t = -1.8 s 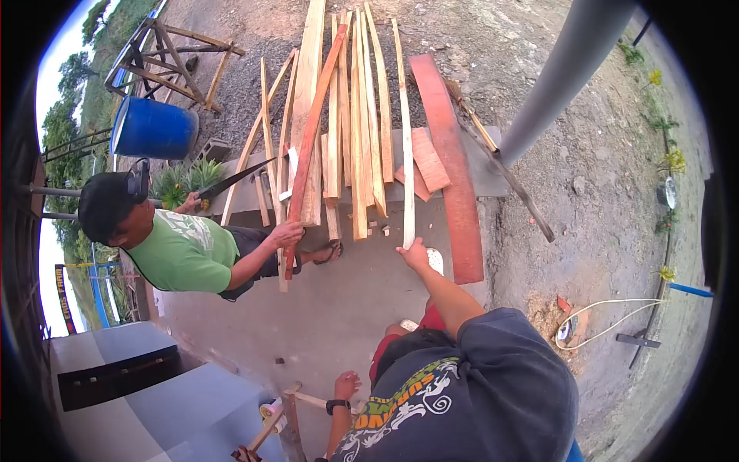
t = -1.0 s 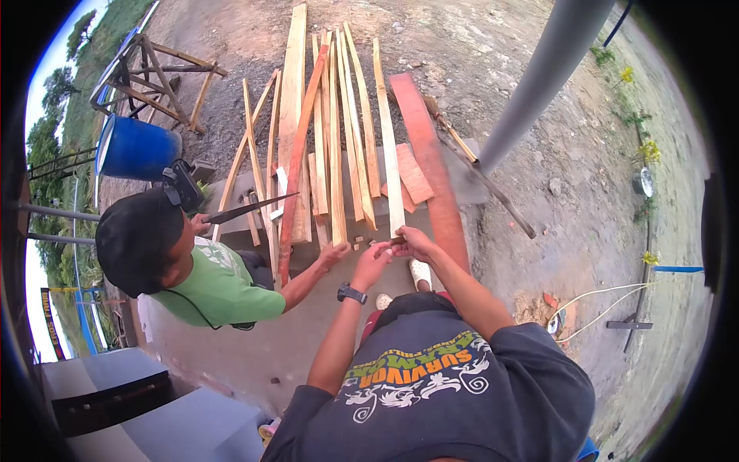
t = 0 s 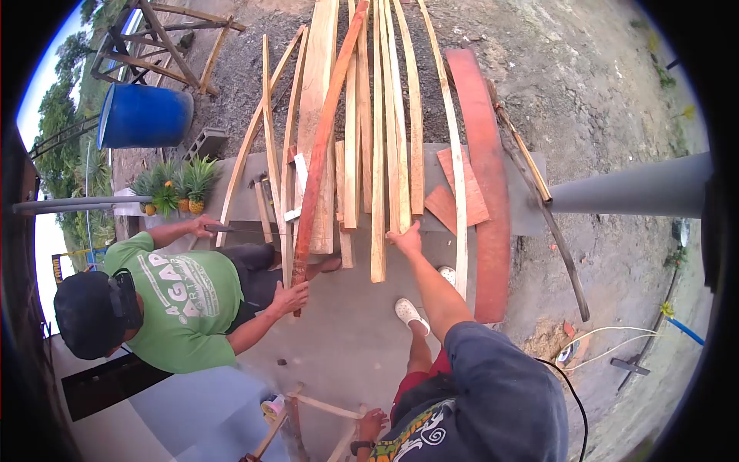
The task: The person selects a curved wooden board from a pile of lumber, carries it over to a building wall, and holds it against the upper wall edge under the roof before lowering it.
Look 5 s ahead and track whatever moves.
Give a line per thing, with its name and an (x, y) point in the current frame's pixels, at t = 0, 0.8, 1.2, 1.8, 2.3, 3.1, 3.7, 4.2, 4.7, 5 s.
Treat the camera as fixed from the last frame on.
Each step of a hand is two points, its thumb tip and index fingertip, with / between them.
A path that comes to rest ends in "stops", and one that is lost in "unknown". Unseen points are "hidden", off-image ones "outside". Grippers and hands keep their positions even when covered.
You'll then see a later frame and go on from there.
medium-length tan wooden batten: (351, 121) (351, 121) (351, 121) (351, 121) (351, 121) (351, 121) (351, 121) (351, 121) (360, 119) (372, 106)
light wooden batten: (391, 127) (400, 129) (399, 128) (403, 118) (415, 117) (423, 118) (431, 120) (415, 113) stops
long curved wooden board: (378, 150) (378, 150) (378, 150) (378, 150) (378, 150) (380, 139) (408, 143) stops
wooden slat with angled tip: (401, 121) (409, 123) (408, 125) (410, 115) (424, 117) (430, 118) (436, 120) (423, 117) stops
left hand: (380, 413)/(380, 409) (384, 404)/(384, 399) (395, 416)/(394, 412) (387, 405)/(387, 400) (387, 386)/(387, 381) (397, 265)/(383, 246) (425, 258)/(414, 246) (371, 203)/(359, 194) (368, 205)/(354, 195) (379, 203)/(368, 194)
right hand: (390, 233)/(420, 220) (401, 241)/(409, 215) (404, 235)/(408, 228) (413, 235)/(424, 213) (441, 234)/(449, 213) (443, 233)/(449, 212) (450, 229)/(453, 211) (450, 261)/(451, 248) (466, 288)/(467, 280) (468, 287)/(470, 279)

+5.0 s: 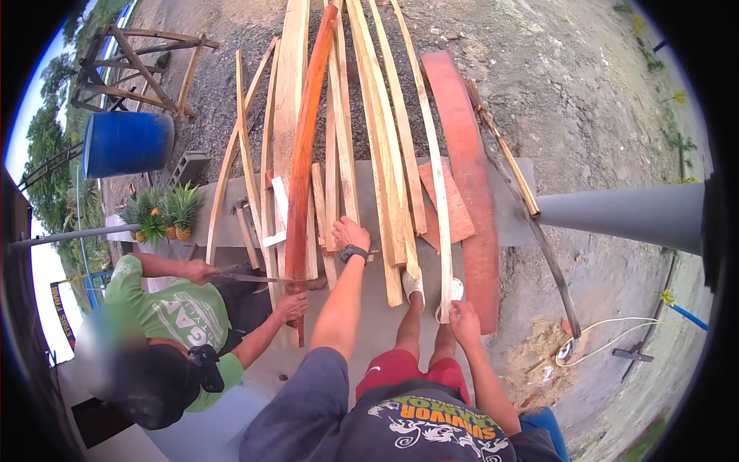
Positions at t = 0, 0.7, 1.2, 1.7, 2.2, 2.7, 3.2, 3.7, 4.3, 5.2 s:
medium-length tan wooden batten: (342, 129) (378, 121) (411, 118) (440, 183) (495, 222) (483, 199) (478, 204) (507, 240) (521, 225) (525, 218)
left hand: (358, 229)/(346, 222) (417, 221)/(394, 201) (445, 258)/(437, 235) (461, 208)/(461, 212) (512, 271)/(502, 258) (477, 263)/(481, 266) (483, 287)/(475, 274) (419, 358)/(419, 358) (436, 362)/(435, 368) (455, 382)/(457, 382)
right hand: (453, 311)/(455, 302) (448, 256)/(451, 248) (468, 208)/(457, 225) (514, 364)/(508, 372) (504, 426)/(503, 426) (481, 320)/(461, 333) (473, 327)/(447, 330) (486, 333)/(478, 336) (501, 337)/(493, 332) (505, 338)/(498, 331)

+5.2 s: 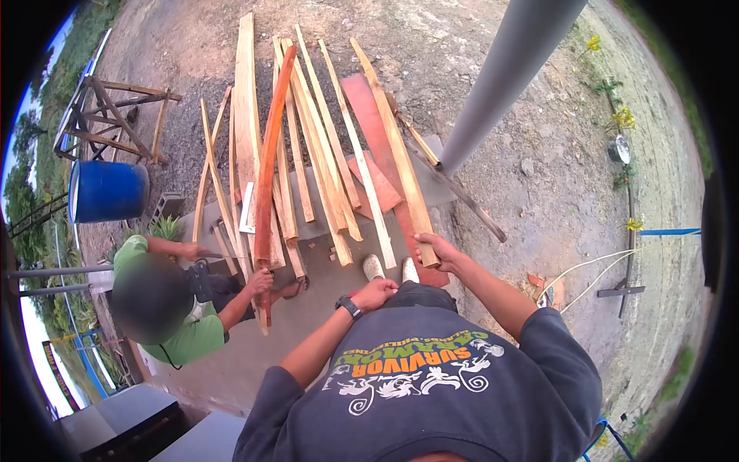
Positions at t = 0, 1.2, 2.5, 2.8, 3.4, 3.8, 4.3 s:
medium-length tan wooden batten: (397, 148) (386, 123) (380, 135) (393, 149) (409, 181) (400, 153) (391, 138)
left hand: (396, 292)/(399, 293) (441, 293)/(440, 294) (381, 241)/(390, 235) (362, 275)/(362, 273) (345, 326)/(344, 329) (352, 304)/(348, 305) (348, 222)/(330, 218)
right hand: (417, 236)/(413, 236) (415, 237)/(410, 237) (393, 237)/(390, 240) (415, 257)/(418, 257) (430, 259)/(438, 249) (430, 260)/(437, 249) (396, 270)/(401, 256)

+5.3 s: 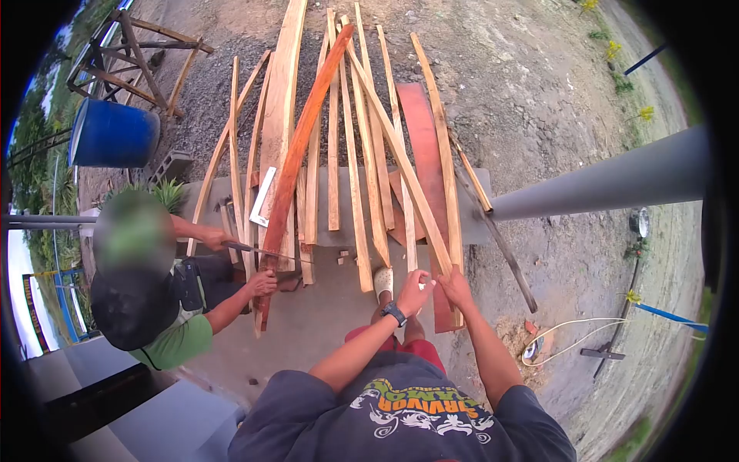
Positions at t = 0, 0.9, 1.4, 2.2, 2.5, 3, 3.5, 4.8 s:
thin whitish wooden slat: (400, 136) (400, 136) (400, 136) (400, 136) (404, 172) (403, 175) (411, 163) (413, 156)
light wooden batten: (398, 156) (462, 238) (464, 178) (438, 163) stops
long curved wooden board: (352, 167) (352, 167) (352, 167) (352, 167) (352, 167) (352, 167) (352, 167) (378, 170)
left hand: (433, 283)/(423, 271) (486, 329)/(483, 325) (453, 231)/(449, 221) (427, 269)/(416, 248) (414, 292)/(400, 282) (412, 296)/(407, 284) (413, 296)/(411, 282) (391, 295)/(409, 288)
right hand: (440, 276)/(451, 271) (494, 442)/(507, 437) (474, 264)/(463, 275) (452, 232)/(435, 242) (446, 255)/(457, 257) (455, 264)/(463, 255) (420, 276)/(428, 268) (390, 261)/(385, 262)

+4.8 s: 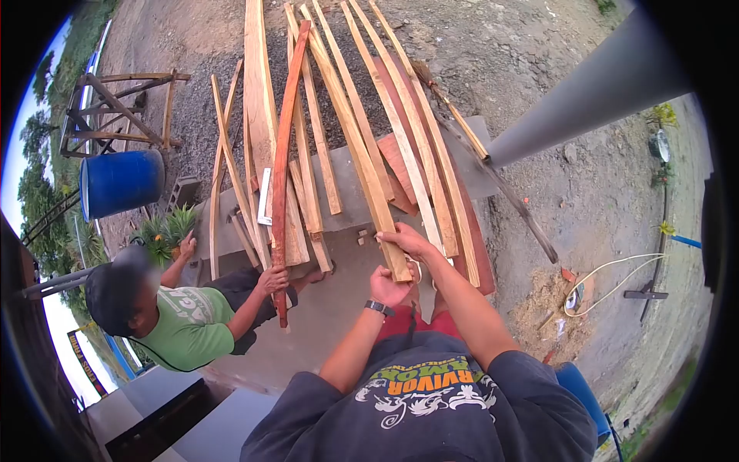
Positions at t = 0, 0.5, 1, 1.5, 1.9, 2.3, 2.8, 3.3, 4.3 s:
long curved wooden board: (357, 144) (372, 151) (369, 156) (398, 194) (415, 241) (427, 261) (452, 244) (440, 174) (351, 153)
left hand: (389, 269)/(408, 258) (401, 275)/(420, 275) (400, 282)/(413, 283) (399, 251)/(409, 249) (417, 192)/(426, 191) (491, 282)/(494, 279) (540, 341)/(542, 330) (444, 180)/(438, 175) (412, 298)/(386, 270)
right hand: (380, 234)/(378, 235) (407, 248)/(430, 234) (414, 266)/(431, 245) (479, 300)/(493, 271) (528, 384)/(545, 356) (551, 417)/(568, 400) (552, 431)/(566, 426) (506, 320)/(520, 314) (383, 225)/(383, 231)

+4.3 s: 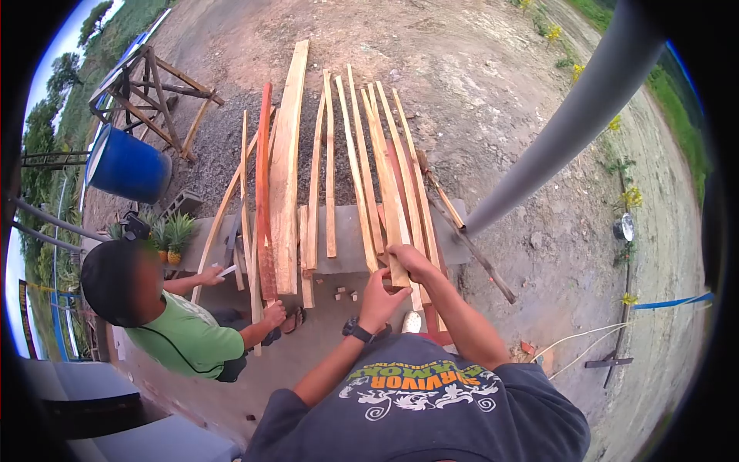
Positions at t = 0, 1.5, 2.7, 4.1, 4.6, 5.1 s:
long curved wooden board: (388, 185) (380, 199) (384, 187) (386, 208) (368, 213) (368, 213)
left hand: (410, 289)/(391, 271) (392, 293)/(400, 283) (319, 261)/(303, 258) (314, 368)/(313, 367) (230, 452)/(235, 435) outside/(207, 460)
right hand: (390, 246)/(387, 253) (402, 270)/(395, 261) (422, 299)/(431, 285) (386, 309)/(388, 293) (252, 437)/(246, 427) (192, 428)/(196, 419)

